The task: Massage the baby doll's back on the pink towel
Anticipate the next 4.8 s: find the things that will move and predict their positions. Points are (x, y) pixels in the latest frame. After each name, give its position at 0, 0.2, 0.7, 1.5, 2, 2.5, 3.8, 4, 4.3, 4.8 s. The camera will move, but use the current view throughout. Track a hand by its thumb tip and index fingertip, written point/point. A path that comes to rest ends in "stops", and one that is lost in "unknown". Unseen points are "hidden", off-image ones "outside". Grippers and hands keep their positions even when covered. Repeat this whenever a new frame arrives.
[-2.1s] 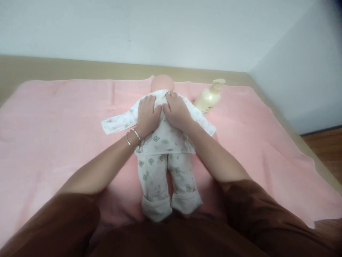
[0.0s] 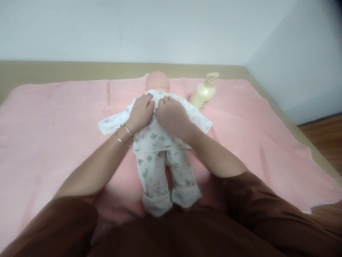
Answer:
left hand: (151, 101)/(155, 105) (152, 101)/(157, 99) (157, 107)/(161, 103) (158, 105)/(158, 98) (152, 100)/(154, 102) (156, 105)/(158, 106) (152, 102)/(154, 99) stops
right hand: (158, 107)/(157, 105) (158, 102)/(161, 94) (160, 102)/(160, 98) (162, 100)/(162, 103) (159, 104)/(157, 100) (163, 102)/(162, 98) (161, 104)/(161, 96) (160, 103)/(163, 91) stops

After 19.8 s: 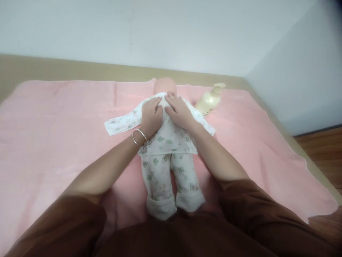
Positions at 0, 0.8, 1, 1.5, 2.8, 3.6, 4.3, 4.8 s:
left hand: (159, 107)/(164, 100) (157, 108)/(162, 101) (157, 108)/(162, 102) (157, 108)/(162, 101) (163, 108)/(164, 105) stops
right hand: (167, 107)/(163, 97) (168, 107)/(170, 96) (163, 115)/(160, 104) (166, 109)/(163, 98) (168, 107)/(169, 97) (169, 108)/(169, 105) (168, 106)/(170, 100) (167, 105)/(170, 106)

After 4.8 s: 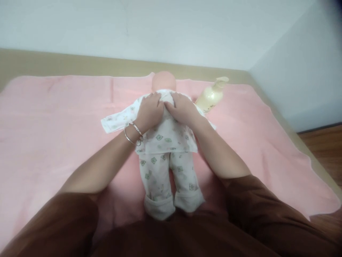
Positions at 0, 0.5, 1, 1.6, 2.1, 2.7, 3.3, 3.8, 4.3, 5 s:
left hand: (159, 102)/(163, 105) (159, 100)/(162, 103) (160, 100)/(162, 105) (160, 100)/(160, 102) (160, 100)/(160, 98) (161, 102)/(161, 104) (163, 104)/(164, 104) (158, 99)/(160, 103) (161, 102)/(163, 105) (160, 104)/(161, 107)
right hand: (166, 102)/(169, 103) (167, 100)/(168, 93) (166, 101)/(169, 104) (168, 102)/(169, 90) (167, 101)/(169, 96) (168, 102)/(168, 101) (170, 99)/(169, 96) (167, 102)/(165, 99) (167, 99)/(169, 99) (167, 99)/(171, 96)

